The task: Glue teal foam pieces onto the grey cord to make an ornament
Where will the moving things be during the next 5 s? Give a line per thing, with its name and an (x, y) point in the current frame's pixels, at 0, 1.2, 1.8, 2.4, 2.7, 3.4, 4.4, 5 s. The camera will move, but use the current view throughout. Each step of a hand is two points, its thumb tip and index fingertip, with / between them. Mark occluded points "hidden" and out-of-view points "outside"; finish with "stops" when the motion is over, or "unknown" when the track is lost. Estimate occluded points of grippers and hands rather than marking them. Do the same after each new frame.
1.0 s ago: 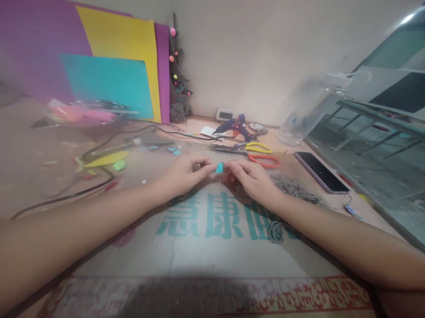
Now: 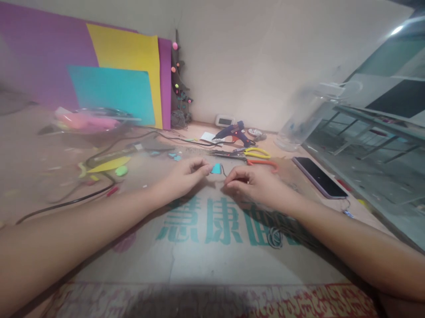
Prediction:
teal foam piece: (216, 169) (218, 190) (223, 183) (222, 183) (221, 183) (225, 173) (219, 182) (218, 175)
grey cord: (224, 172) (222, 185) (218, 180) (218, 183) (218, 182) (226, 169) (222, 181) (231, 184)
left hand: (214, 166)/(207, 178) (216, 185)/(226, 176) (214, 173)/(210, 183) (217, 180)/(215, 187) (215, 181)/(213, 183) (216, 182)/(216, 180) (216, 180)/(211, 187) (216, 176)/(212, 185)
right hand: (229, 184)/(227, 189) (217, 194)/(220, 193) (219, 189)/(222, 191) (219, 190)/(222, 191) (219, 190)/(222, 191) (223, 176)/(228, 177) (223, 179)/(224, 185) (246, 153)/(239, 154)

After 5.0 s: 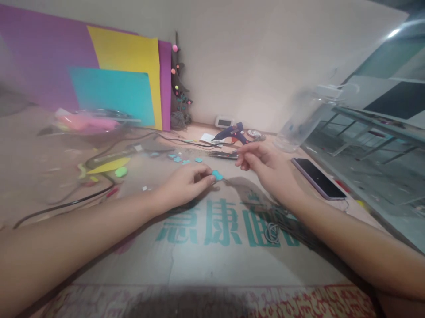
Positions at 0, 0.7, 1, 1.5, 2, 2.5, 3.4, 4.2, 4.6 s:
teal foam piece: (217, 176) (216, 174) (216, 173) (217, 172) (214, 171) (210, 165) stops
grey cord: (230, 185) (234, 185) (234, 185) (233, 183) (229, 184) (209, 174) (208, 174) (210, 177) (210, 177)
dark blue hot glue gun: (234, 132) (234, 132) (234, 132) (235, 127) (254, 154) (250, 174) stops
left hand: (216, 177)/(212, 186) (215, 174)/(208, 185) (214, 174)/(208, 184) (213, 174)/(208, 183) (211, 172)/(206, 180) (208, 167)/(202, 176) stops
right hand: (245, 154)/(238, 155) (258, 143)/(256, 146) (250, 138)/(252, 131) (235, 139)/(237, 138) (248, 164)/(247, 168) (242, 182)/(244, 184) (241, 182)/(248, 182) stops

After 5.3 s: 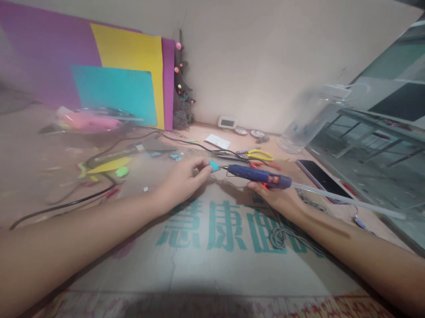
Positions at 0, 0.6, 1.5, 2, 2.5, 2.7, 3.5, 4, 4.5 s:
grey cord: (215, 180) (219, 181) (220, 182) (234, 185) (236, 185) (236, 186) (236, 186) (212, 172) (223, 164)
dark blue hot glue gun: (259, 177) (258, 176) (267, 178) (298, 134) (247, 114) (242, 123) (241, 131) stops
right hand: (245, 181)/(253, 182) (245, 182)/(253, 185) (252, 183)/(252, 185) (283, 145)/(268, 151) (245, 123)/(246, 127) (239, 129)/(242, 134) (245, 142)/(249, 136) (218, 184)/(212, 185) (219, 174)/(217, 180)

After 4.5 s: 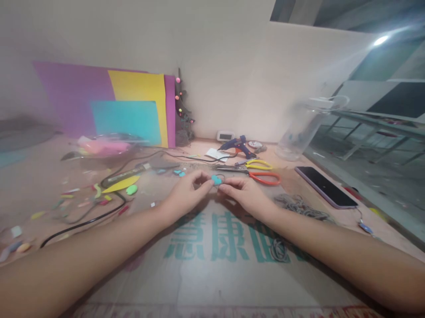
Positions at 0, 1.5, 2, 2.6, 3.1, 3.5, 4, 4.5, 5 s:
teal foam piece: (217, 180) (216, 191) (218, 187) (219, 187) (218, 187) (218, 186) (220, 183) (219, 184) (220, 187)
left hand: (214, 182)/(210, 185) (211, 179)/(213, 181) (214, 183)/(211, 185) (217, 187)/(216, 189) (216, 189)/(214, 194) (217, 191)/(219, 184) (217, 184)/(216, 180) (218, 187)/(216, 190) (216, 192)/(217, 194)
right hand: (218, 187)/(217, 192) (219, 194)/(221, 196) (221, 189)/(226, 192) (221, 190)/(223, 191) (221, 190)/(222, 188) (222, 189)/(225, 192) (224, 186)/(227, 189) (221, 188)/(223, 189) (222, 191)/(221, 186)

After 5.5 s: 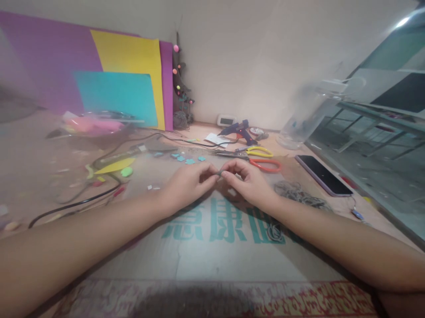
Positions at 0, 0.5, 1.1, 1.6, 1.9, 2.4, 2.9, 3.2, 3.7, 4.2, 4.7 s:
right hand: (223, 174)/(223, 174) (230, 164)/(227, 163) (231, 161)/(228, 163) (234, 168)/(232, 161) (235, 168)/(235, 165) (233, 166)/(234, 164) (231, 164)/(226, 163) (233, 167)/(233, 160) (228, 165)/(229, 168) (227, 162)/(232, 168) (230, 165)/(226, 164)

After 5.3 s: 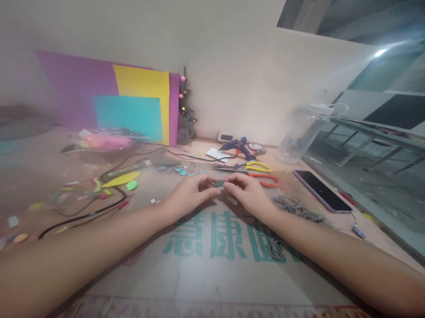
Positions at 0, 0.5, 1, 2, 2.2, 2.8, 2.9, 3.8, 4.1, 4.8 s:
grey cord: (221, 186) (221, 186) (219, 188) (215, 193) (215, 193) (215, 199) (214, 199) (216, 194) stops
left hand: (220, 189)/(220, 187) (219, 189)/(219, 182) (218, 189)/(217, 189) (213, 177)/(211, 182) (215, 180)/(214, 187) (216, 185)/(213, 190) (216, 186)/(213, 191) (210, 174)/(209, 180) (212, 176)/(211, 182) (208, 172)/(211, 177)

